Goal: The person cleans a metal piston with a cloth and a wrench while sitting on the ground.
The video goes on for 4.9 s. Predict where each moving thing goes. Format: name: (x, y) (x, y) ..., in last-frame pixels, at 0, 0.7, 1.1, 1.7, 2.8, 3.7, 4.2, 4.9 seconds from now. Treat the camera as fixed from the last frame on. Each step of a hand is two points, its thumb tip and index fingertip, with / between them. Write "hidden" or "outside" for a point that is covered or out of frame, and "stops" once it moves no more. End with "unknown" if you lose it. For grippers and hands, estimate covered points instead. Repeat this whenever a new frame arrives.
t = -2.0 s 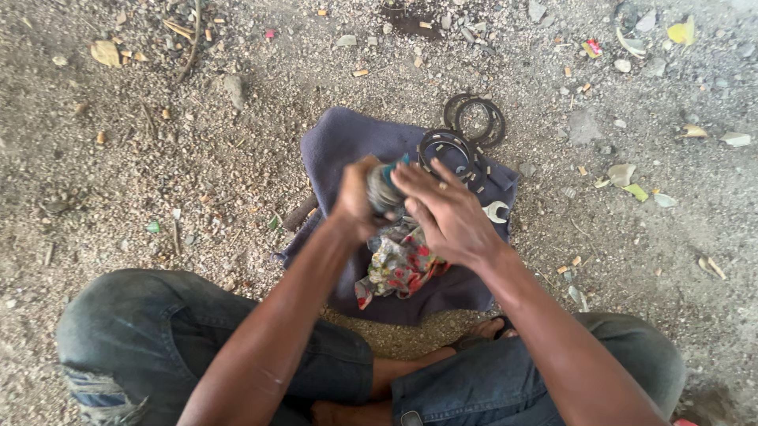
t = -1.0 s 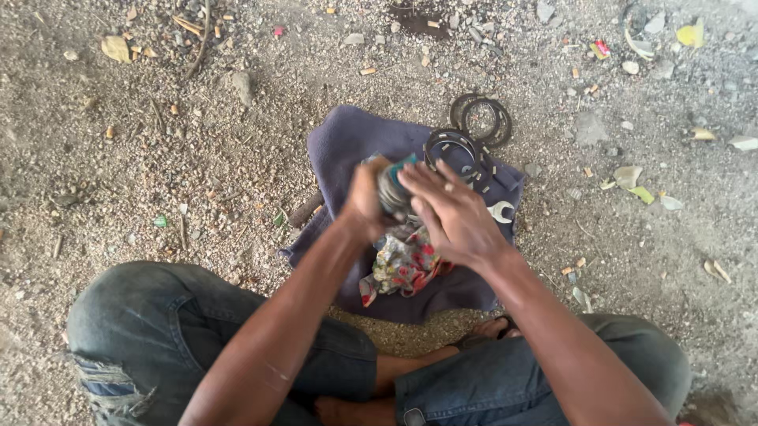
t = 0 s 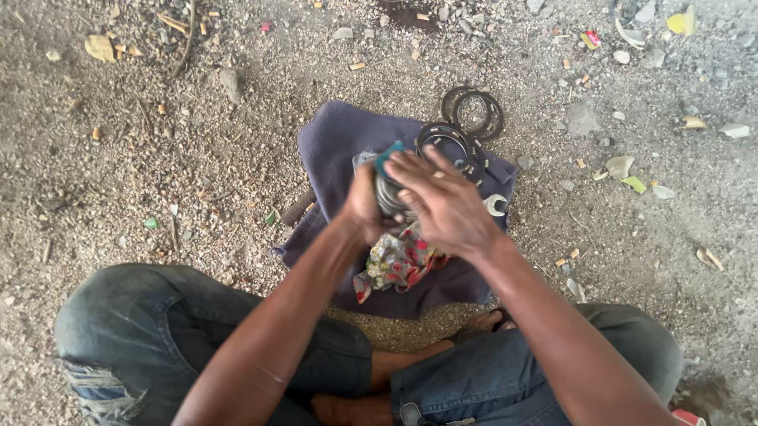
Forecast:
metal piston: (388, 191) (387, 197) (374, 187) (383, 196) (373, 190) (384, 204) (380, 203) (375, 183)
teal and brown sandpaper piece: (390, 160) (394, 170) (381, 183) (386, 162) (380, 184) (378, 164) (381, 168) (386, 183)
left hand: (382, 155)/(405, 178) (377, 164)/(397, 187) (367, 158)/(395, 173) (373, 161)/(404, 171) (371, 160)/(395, 176) (377, 162)/(402, 173) (372, 165)/(399, 178) (379, 145)/(402, 167)
right hand: (399, 189)/(385, 163) (404, 199)/(389, 175) (394, 224)/(378, 202) (397, 193)/(384, 168) (393, 231)/(376, 202) (396, 209)/(379, 183) (393, 212)/(380, 182) (400, 223)/(387, 193)

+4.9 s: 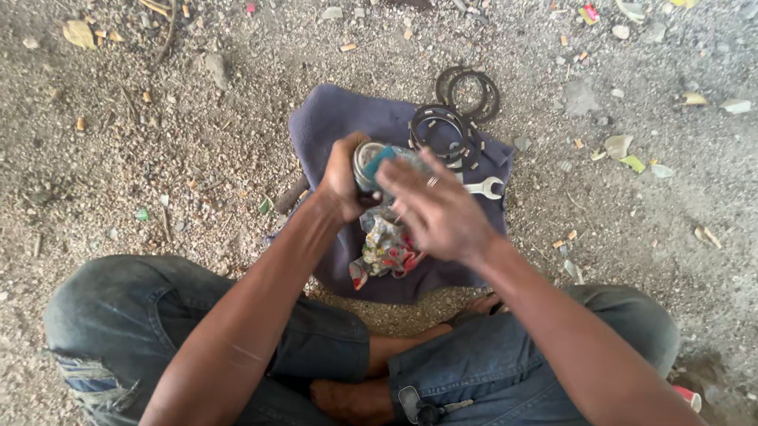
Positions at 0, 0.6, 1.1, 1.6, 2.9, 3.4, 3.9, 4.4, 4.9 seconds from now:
metal piston: (370, 166) (378, 165) (377, 166) (372, 180) (369, 174) (381, 184) (381, 178) (372, 163) (379, 174)
teal and brown sandpaper piece: (380, 164) (394, 141) (397, 160) (377, 174) (372, 163) (375, 153) (385, 153) (384, 169) (390, 163)
left hand: (372, 126)/(396, 148) (376, 128)/(394, 149) (376, 134)/(399, 156) (379, 145)/(400, 162) (375, 137)/(393, 153) (382, 136)/(402, 152) (377, 136)/(397, 153) (362, 139)/(383, 150) (367, 147)/(394, 157)
right hand: (395, 205)/(382, 175) (405, 173)/(393, 145) (413, 198)/(394, 169) (393, 212)/(375, 189) (385, 208)/(371, 175) (393, 196)/(378, 165) (396, 192)/(384, 164) (392, 200)/(383, 171) (402, 195)/(392, 168)

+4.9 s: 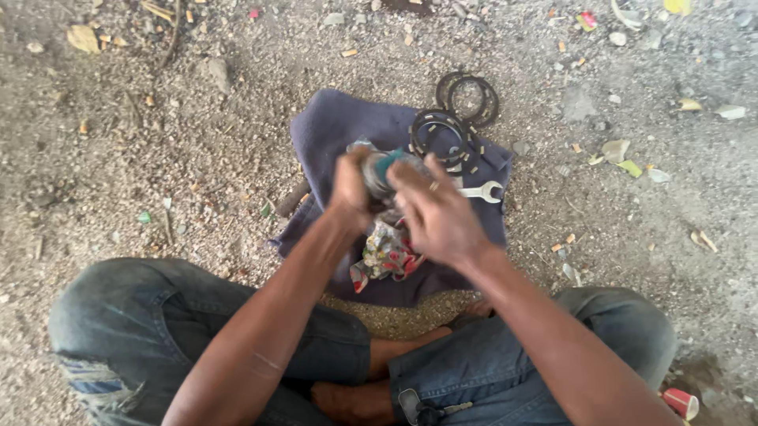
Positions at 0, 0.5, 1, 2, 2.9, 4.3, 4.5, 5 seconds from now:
metal piston: (377, 176) (381, 184) (350, 161) (355, 166) (376, 188) (375, 173) (377, 180) (367, 177)
teal and brown sandpaper piece: (388, 166) (386, 152) (428, 164) (412, 181) hidden hidden hidden hidden
floral rag: (387, 251) (387, 251) (387, 251) (394, 261) (406, 136) (399, 215) (404, 200) (402, 200)
left hand: (365, 149)/(392, 160) (371, 149)/(398, 161) (331, 132)/(354, 140) (339, 139)/(359, 150) (365, 152)/(389, 154) (358, 137)/(394, 149) (359, 139)/(390, 148) (362, 150)/(392, 154)
right hand: (400, 198)/(390, 171) (398, 181)/(389, 157) (450, 165)/(440, 164) (409, 235)/(408, 226) (394, 172)/(388, 158) (376, 190)/(393, 133) (387, 206)/(407, 123) (400, 186)/(408, 139)

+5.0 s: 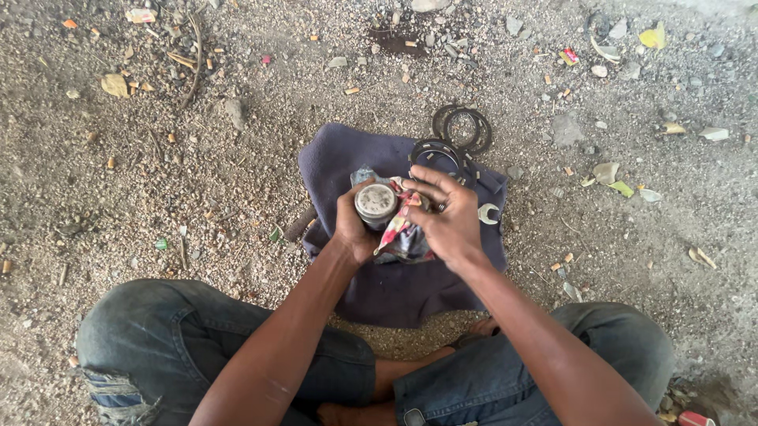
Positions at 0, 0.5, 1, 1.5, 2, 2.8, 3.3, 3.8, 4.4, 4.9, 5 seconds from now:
metal piston: (375, 205) (392, 228) (396, 224) (400, 220) (359, 190) (371, 200) (375, 201) (374, 200) (375, 202) (380, 203) (374, 201)
teal and brown sandpaper piece: hidden hidden hidden hidden (417, 208) (418, 209) (384, 202) (386, 201) (388, 201) stops
floral rag: (404, 221) (391, 246) (411, 231) (437, 208) (442, 268) stops
left hand: (370, 180)/(398, 183) (396, 185)/(417, 199) (406, 208)/(426, 218) (390, 180)/(407, 186) (336, 153)/(373, 174) (353, 163)/(379, 182) (358, 165)/(389, 181) (360, 175)/(375, 180) stops
right hand: (406, 211)/(412, 168) (392, 218)/(387, 206) (414, 192)/(406, 174) (441, 165)/(446, 144) (423, 227)/(436, 197) (417, 221)/(427, 201) (388, 224)/(380, 206) (388, 216)/(375, 200) (398, 217)/(387, 195) (396, 211)/(390, 193) (398, 220)/(391, 203)

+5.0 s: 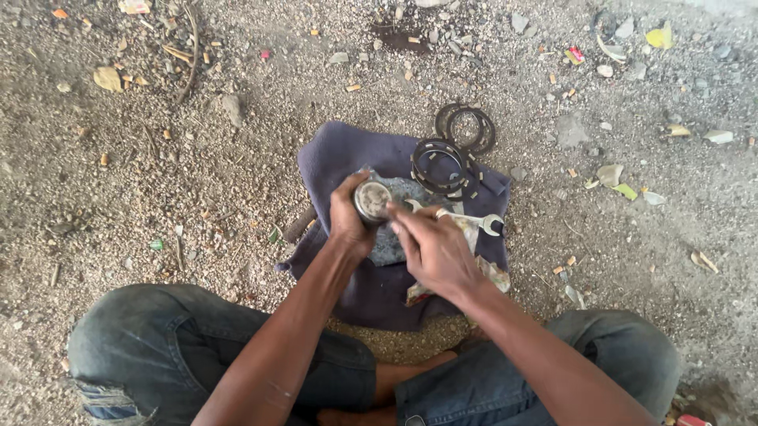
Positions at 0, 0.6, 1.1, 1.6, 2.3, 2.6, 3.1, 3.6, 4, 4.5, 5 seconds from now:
metal piston: (372, 201) (375, 200) (373, 200) (376, 200) (376, 200) (377, 201) (382, 203) (380, 200) (381, 203) (382, 205) (381, 222)
teal and brown sandpaper piece: (391, 199) (394, 202) (392, 205) (392, 206) (387, 208) (385, 209) (374, 209) (382, 195) (388, 203) (394, 200) (375, 206)
left hand: (361, 173)/(377, 177) (364, 172)/(382, 181) (363, 171)/(379, 176) (368, 171)/(384, 178) (366, 171)/(382, 179) (372, 174)/(388, 182) (370, 187)/(385, 190) (373, 189)/(392, 190) (370, 184)/(384, 192) (378, 185)/(393, 191) (383, 180)/(399, 191)
right hand: (397, 223)/(390, 205) (400, 219)/(392, 199) (401, 218)/(391, 202) (399, 226)/(391, 207) (409, 204)/(411, 197) (374, 227)/(378, 192) (381, 228)/(375, 206) (389, 216)/(383, 200) (392, 219)/(385, 205) (391, 220)/(384, 200) (409, 219)/(380, 206)

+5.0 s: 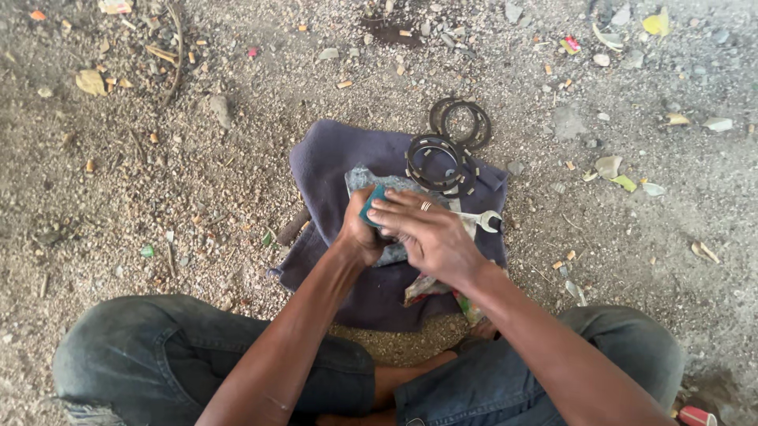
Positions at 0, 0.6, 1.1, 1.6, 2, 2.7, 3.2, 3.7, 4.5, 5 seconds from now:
metal piston: (380, 221) (387, 219) (382, 222) (396, 214) (392, 216) (392, 207) (386, 191) (380, 196) (385, 201) (385, 202)
teal and brown sandpaper piece: (374, 205) (384, 188) (375, 205) (396, 182) (388, 181) (408, 187) (420, 190) (413, 253) stops
floral rag: (443, 288) (443, 288) (443, 288) (443, 288) (443, 288) (443, 288) (443, 288) (443, 288) (460, 279) (450, 272)
silver open-end wrench: (468, 218) (468, 218) (468, 218) (468, 218) (468, 218) (468, 218) (468, 218) (446, 220) (449, 201) (427, 203)
left hand: (382, 178)/(399, 189) (382, 180)/(409, 183) (381, 177)/(400, 191) (381, 184)/(402, 189) (382, 183)/(401, 185) (378, 183)/(397, 188) (395, 203)/(374, 174) (394, 222)/(366, 157) (398, 224)/(372, 186) (399, 225)/(372, 187)
right hand: (409, 218)/(379, 206) (404, 212)/(381, 207) (411, 219)/(383, 206) (414, 204)/(394, 200) (406, 202)/(388, 187) (430, 184)/(419, 171) (431, 196)/(425, 187) (460, 220)/(467, 210) (456, 209)/(456, 208) (447, 209)/(445, 210)

